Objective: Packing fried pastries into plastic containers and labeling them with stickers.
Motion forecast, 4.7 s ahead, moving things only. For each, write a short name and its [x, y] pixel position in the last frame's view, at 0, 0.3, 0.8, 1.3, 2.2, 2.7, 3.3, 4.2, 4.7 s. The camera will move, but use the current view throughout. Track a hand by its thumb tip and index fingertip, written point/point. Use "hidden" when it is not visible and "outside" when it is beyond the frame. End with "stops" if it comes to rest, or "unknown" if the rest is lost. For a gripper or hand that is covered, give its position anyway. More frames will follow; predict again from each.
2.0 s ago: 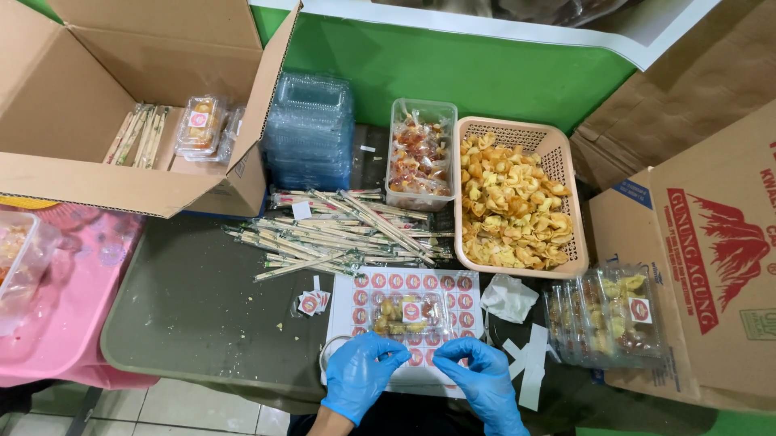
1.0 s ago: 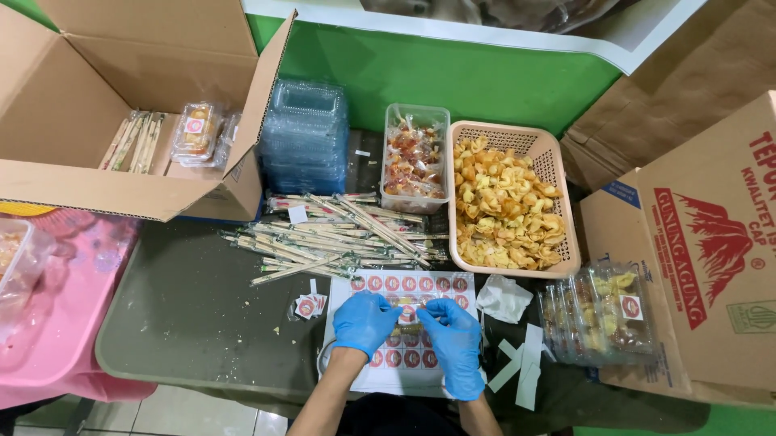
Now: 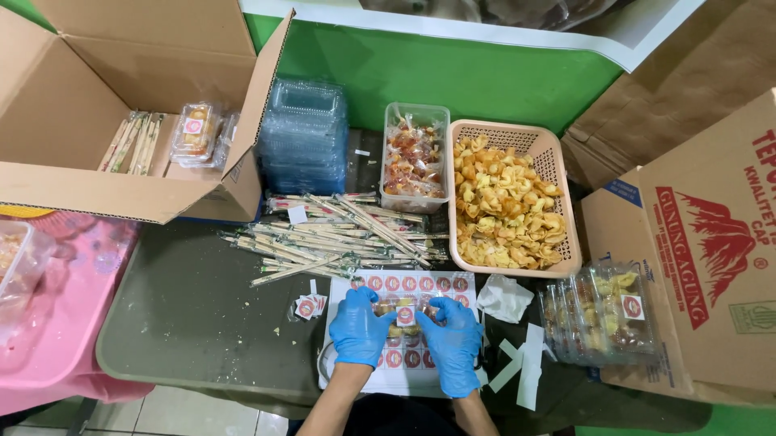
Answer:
filled clear pastry container with sticker: [404, 315] [405, 315] [402, 315] [402, 317] [637, 312] [621, 316] [629, 315] stops
left hand: [398, 314]/[375, 302] [373, 314]/[358, 296] [363, 319]/[358, 300] [361, 313]/[361, 302] unknown
right hand: [419, 313]/[430, 308] [434, 317]/[446, 302] [445, 318]/[438, 323] [446, 324]/[453, 339] [659, 377]/[663, 372] [645, 371]/[652, 368] [617, 389]/[607, 387] [567, 365]/[563, 359] [600, 372]/[591, 372]

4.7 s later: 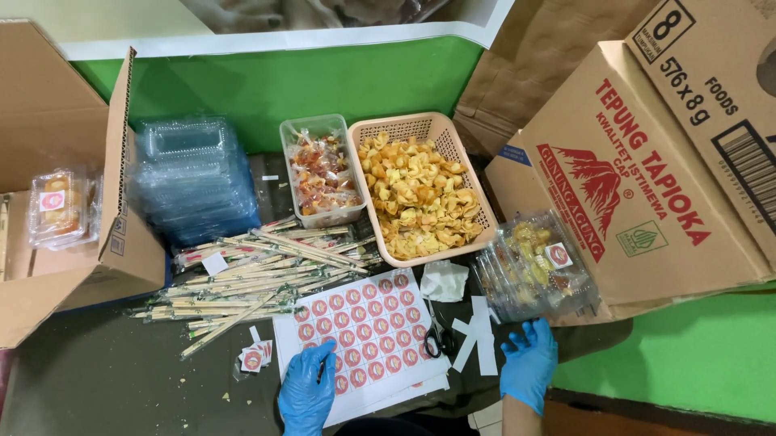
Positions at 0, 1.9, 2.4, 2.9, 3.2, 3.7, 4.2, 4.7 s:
right hand: [541, 322]/[535, 324] [370, 329]/[367, 326] [376, 332]/[373, 325] stops

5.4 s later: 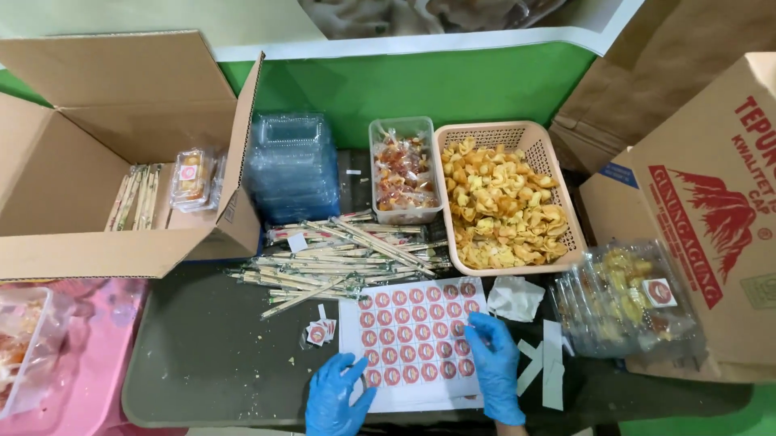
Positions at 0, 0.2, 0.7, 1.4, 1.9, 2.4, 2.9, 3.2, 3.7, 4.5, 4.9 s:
sheet of round red stickers: [420, 337] [420, 337] [420, 337] [420, 337] [420, 337] [420, 337] [420, 337] [420, 337] [429, 339] [451, 335] [484, 337]
left hand: [374, 388]/[364, 360] [348, 379]/[339, 354] [424, 407]/[427, 364] [426, 397]/[423, 365] [427, 400]/[421, 366] [427, 401]/[421, 366] [427, 402]/[421, 366] [427, 400]/[419, 367] [425, 398]/[416, 366] [419, 383]/[409, 353] [414, 377]/[397, 342]
right hand: [468, 331]/[472, 316] [482, 347]/[492, 348] [506, 352]/[511, 350] [486, 358]/[503, 347] [486, 353]/[499, 348] [491, 358]/[503, 348] [493, 362]/[507, 343] [501, 366]/[512, 349] [496, 361]/[503, 351] [526, 368]/[540, 354] [568, 378]/[587, 378]

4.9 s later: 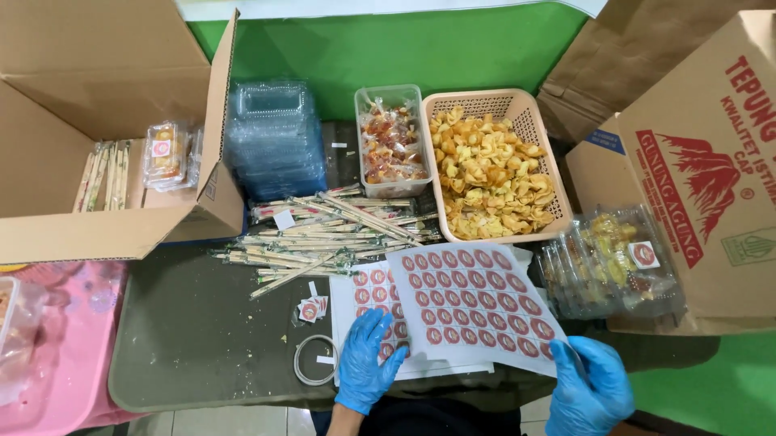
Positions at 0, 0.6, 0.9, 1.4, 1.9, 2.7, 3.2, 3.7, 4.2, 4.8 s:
sheet of round red stickers: [473, 305] [495, 355] [493, 358] [468, 339] [418, 321] [412, 301] stops
open clear plastic clamshell container: hidden hidden hidden hidden hidden [270, 119] [276, 115] [400, 265] [409, 286] [399, 275]
left hand: [404, 347]/[386, 315] [406, 332]/[395, 310] [428, 349]/[421, 329] [397, 338]/[382, 318] [355, 335]/[329, 310] [276, 147]/[281, 103] [286, 122]/[302, 98] [431, 306]/[433, 292] [331, 290]/[335, 277] [358, 259]/[402, 247]
right hand: [554, 339]/[572, 339] [521, 400]/[552, 383] [549, 435]/[572, 426] [557, 412]/[587, 386] [481, 335]/[496, 322] [401, 309]/[407, 300] [401, 310]/[404, 302] [457, 276]/[440, 269] [459, 293]/[451, 284] [480, 215]/[487, 203]

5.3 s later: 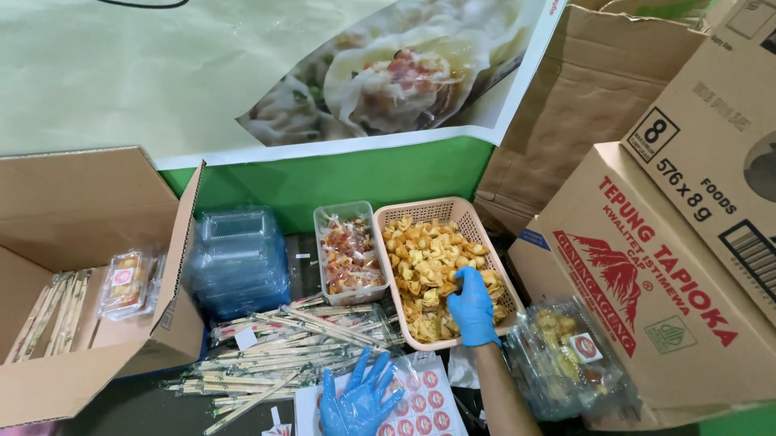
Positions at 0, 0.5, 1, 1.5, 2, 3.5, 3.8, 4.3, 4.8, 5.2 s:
yellow fried pastry: hidden hidden hidden hidden hidden hidden hidden hidden [377, 360] [349, 395]
right hand: [455, 296]/[455, 279] [438, 295]/[440, 270] [455, 291]/[450, 274] [452, 291]/[452, 282] [449, 294]/[451, 273] [363, 376]/[355, 372] [424, 306]/[429, 289] [421, 310]/[428, 302] [374, 370]/[374, 356] [404, 336]/[405, 319]

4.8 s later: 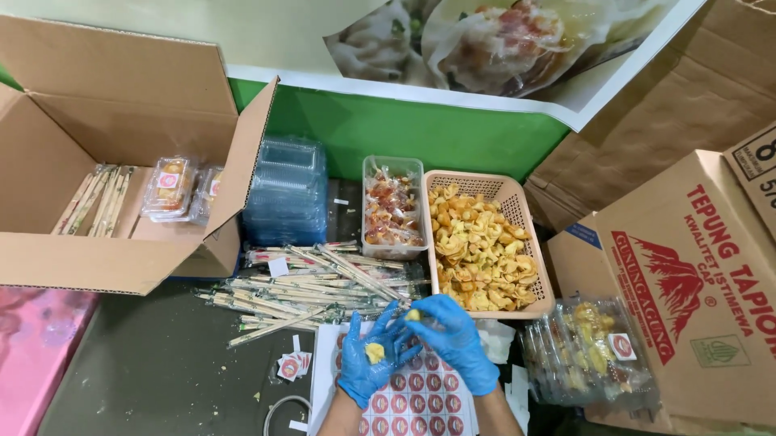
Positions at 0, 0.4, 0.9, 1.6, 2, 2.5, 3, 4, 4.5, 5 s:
yellow fried pastry: [413, 315] [372, 342] stops
right hand: [409, 323]/[411, 310] [438, 299]/[442, 284] [490, 293]/[490, 266] [488, 290]/[490, 265] [484, 282]/[494, 261] [482, 282]/[496, 262] [479, 280]/[497, 262] [485, 279]/[495, 269] [487, 277]/[496, 267] [496, 274]/[507, 263]

